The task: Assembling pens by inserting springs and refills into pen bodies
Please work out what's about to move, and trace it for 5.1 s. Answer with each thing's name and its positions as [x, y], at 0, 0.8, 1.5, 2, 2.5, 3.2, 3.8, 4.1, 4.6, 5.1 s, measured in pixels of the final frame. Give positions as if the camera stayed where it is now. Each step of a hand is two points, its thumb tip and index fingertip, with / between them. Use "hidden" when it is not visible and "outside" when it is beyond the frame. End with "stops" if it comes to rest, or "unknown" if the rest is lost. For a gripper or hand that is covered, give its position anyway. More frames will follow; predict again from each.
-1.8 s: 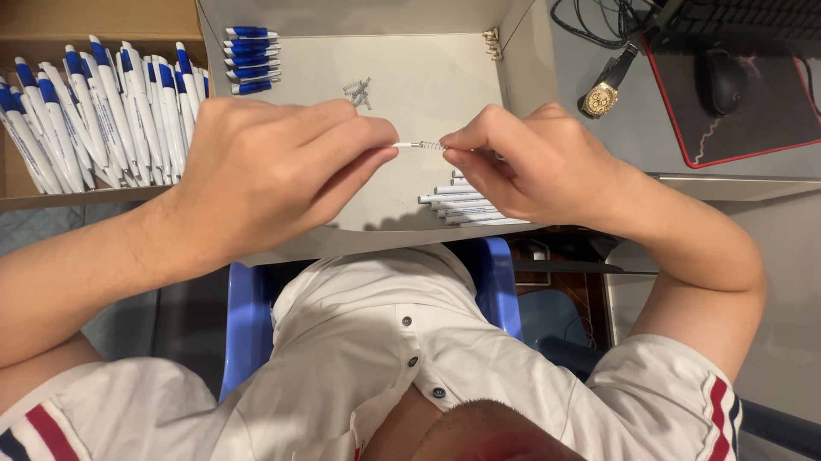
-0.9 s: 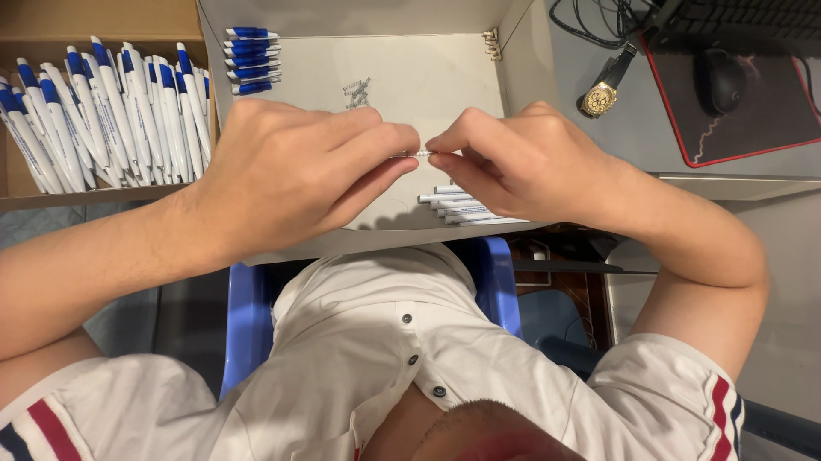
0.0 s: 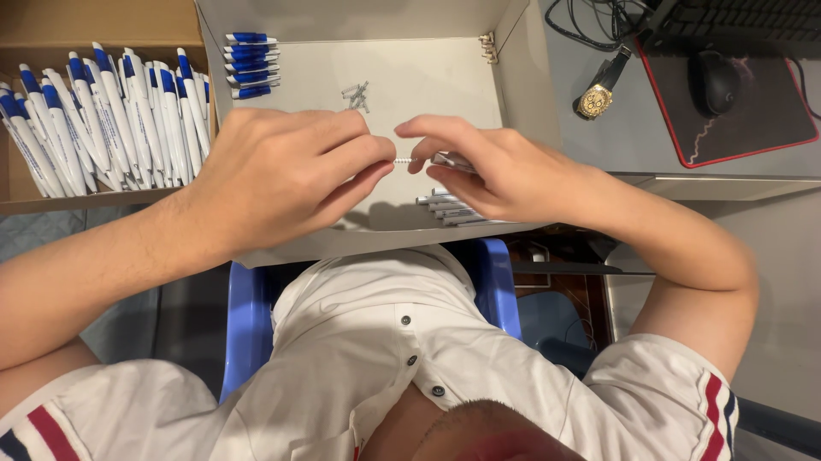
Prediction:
white pen barrel: [452, 161] [433, 165] [421, 176] [414, 175] [418, 170] [392, 183] [386, 191] stops
left hand: [386, 153]/[377, 157] [381, 158]/[370, 162] [399, 175]/[397, 168] [398, 177]/[385, 174] [386, 167]/[358, 163] [333, 154]/[348, 175] [331, 158]/[350, 177] stops
right hand: [439, 171]/[407, 128] [430, 178]/[403, 157] [425, 193]/[435, 182] [428, 174]/[422, 161] [507, 17]/[530, 31] [511, 28]/[510, 45] [506, 42]/[499, 54] [503, 55]/[497, 66] [507, 65]/[501, 73] [507, 61]/[501, 68]

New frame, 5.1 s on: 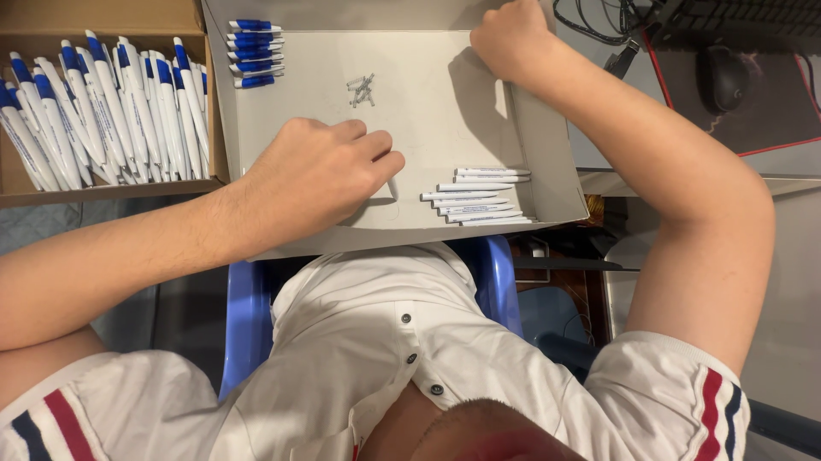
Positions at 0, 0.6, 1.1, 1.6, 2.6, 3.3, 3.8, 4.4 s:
left hand: [338, 154]/[359, 174] [352, 154]/[377, 165] [395, 171]/[391, 166] [392, 174]/[386, 181] [380, 176]/[382, 182] [381, 173]/[380, 172] [233, 30]/[230, 45] [231, 73]/[245, 91]
right hand: [513, 53]/[506, 60] [461, 62]/[454, 55] [423, 161]/[420, 156] [407, 172]/[414, 175] [405, 174]/[408, 175] [401, 170]/[396, 169] [401, 174]/[385, 157] [402, 170]/[383, 158]

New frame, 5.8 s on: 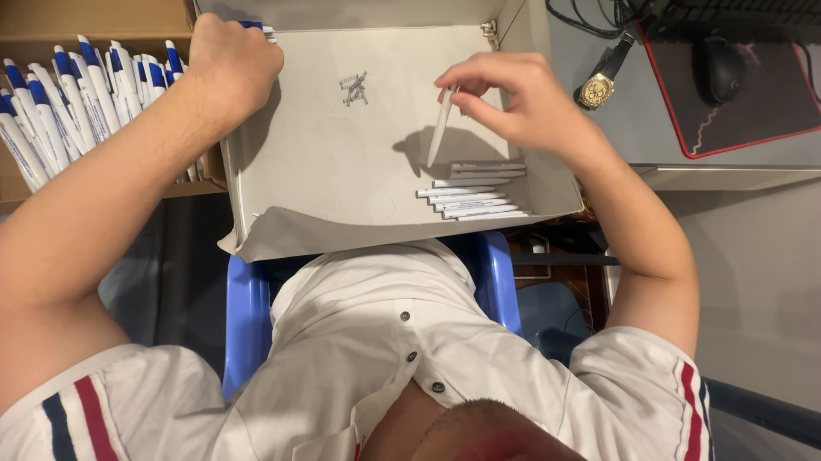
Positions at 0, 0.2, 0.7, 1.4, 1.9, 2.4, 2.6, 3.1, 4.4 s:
white pen barrel: [440, 124] [438, 123] [458, 124] [464, 115] [461, 132] [468, 134] [462, 135] stops
blue pen top with white clip: hidden hidden [281, 72] [367, 100] [387, 124] [391, 123] [391, 129] [394, 135] [392, 141]
left hand: [231, 75]/[241, 92] [230, 76]/[241, 94] [269, 81]/[260, 66] [355, 102]/[368, 88] [369, 113]/[386, 108] [360, 110]/[388, 108] [367, 118]/[391, 112] [375, 131]/[393, 120] [393, 155]/[399, 135]
right hand: [452, 96]/[439, 91] [452, 92]/[438, 86] [468, 87]/[448, 88] [444, 111]/[420, 91] [423, 130]/[410, 116] [431, 125]/[414, 119] [423, 133]/[411, 122] [416, 138]/[409, 121] [416, 143]/[407, 127]

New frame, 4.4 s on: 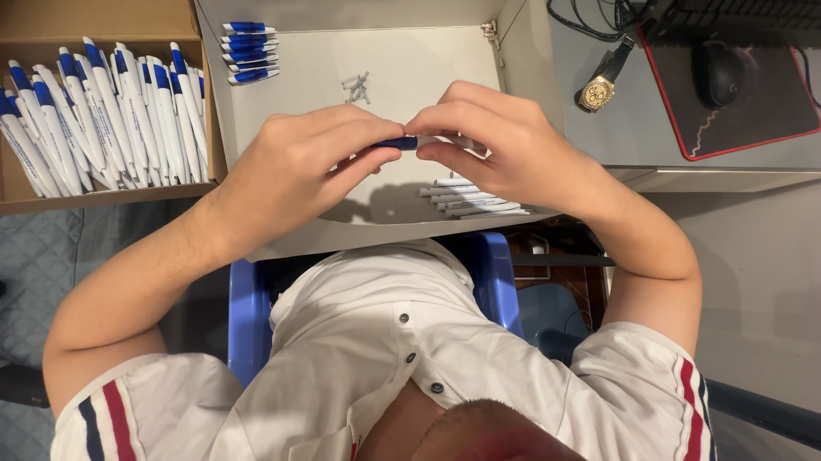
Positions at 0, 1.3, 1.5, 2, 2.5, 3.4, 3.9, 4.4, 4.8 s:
white pen barrel: [462, 142] [439, 173] [437, 168] [438, 158] [440, 151] [445, 154] [444, 155] [443, 160] [442, 165]
blue pen top with white clip: [396, 143] [367, 177] [351, 179] [352, 168] [357, 162] [359, 168] stops
left hand: [396, 157]/[402, 136] [378, 181]/[378, 169] [357, 176]/[361, 166] [368, 170]/[366, 149] [377, 160]/[375, 153] [378, 169]/[379, 157] stops
right hand: [418, 145]/[410, 129] [434, 190]/[430, 152] [476, 173]/[481, 150] [489, 149]/[480, 145] [496, 138]/[481, 143] [485, 149]/[481, 133] [490, 148]/[485, 139] [489, 150]/[477, 155] [495, 155]/[486, 187]

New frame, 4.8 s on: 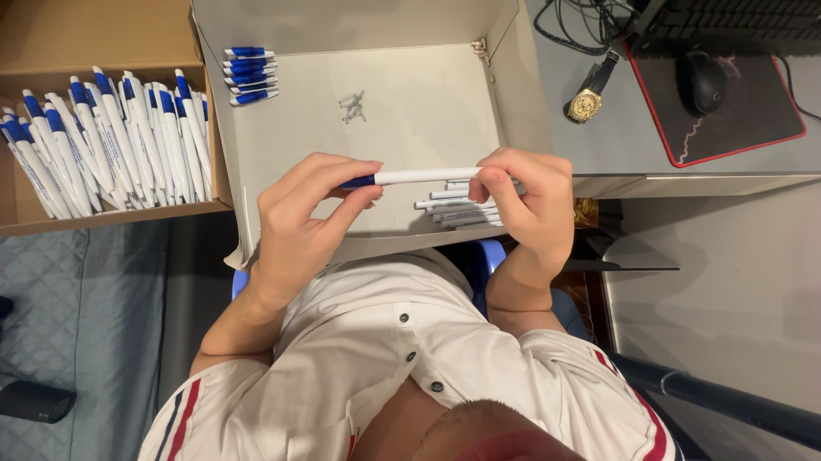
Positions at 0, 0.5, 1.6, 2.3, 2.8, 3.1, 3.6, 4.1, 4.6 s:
white pen barrel: [435, 175] [431, 166] [426, 153] [426, 165] [429, 160] [430, 162] [425, 169] stops
left hand: [373, 183]/[378, 164] [367, 180]/[371, 163] [369, 173]/[371, 155] [363, 178]/[374, 159] [359, 174]/[363, 156] [363, 177]/[365, 161] [365, 182]/[365, 164] [368, 183]/[373, 169] [365, 187]/[367, 172]
right hand: [486, 165]/[478, 195] [473, 163]/[468, 151] [471, 148]/[456, 141] [475, 153]/[457, 167] [474, 156]/[463, 143] [471, 158]/[461, 150] [468, 162]/[459, 164] [481, 162]/[476, 197] [470, 174]/[462, 156]

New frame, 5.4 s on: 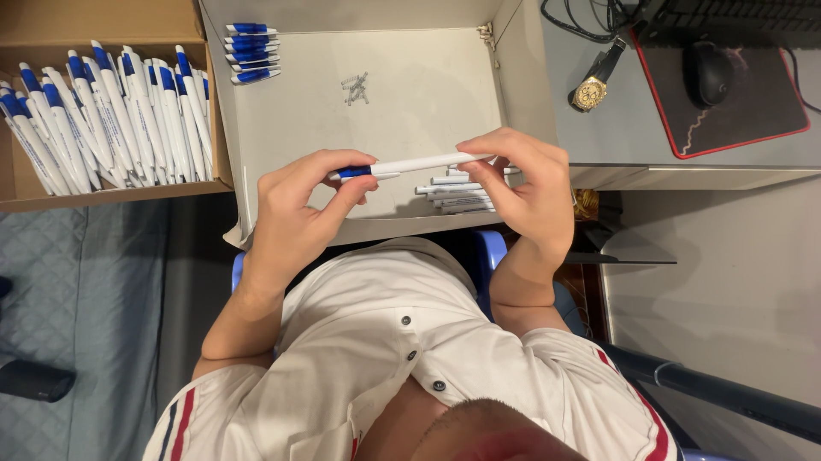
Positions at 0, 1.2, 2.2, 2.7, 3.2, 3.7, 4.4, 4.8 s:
white pen barrel: [431, 163] [430, 173] [427, 164] [426, 166] [427, 166] [435, 166] [435, 204] [433, 188]
blue pen top with white clip: [353, 172] [354, 175] [351, 177] [351, 177] [351, 177] [363, 181] [373, 228] [357, 199]
left hand: [369, 176]/[373, 164] [373, 177]/[377, 164] [370, 178]/[373, 173] [373, 178]/[375, 169] [369, 180]/[370, 165] [351, 195]/[360, 174] [366, 243]/[369, 222] [356, 219]/[355, 194]
right hand: [463, 159]/[459, 149] [477, 161]/[483, 203] [472, 156]/[465, 148] [473, 158]/[465, 153] [472, 160]/[465, 153] [476, 156]/[473, 146] [481, 186]/[476, 181] [473, 181]/[469, 169]

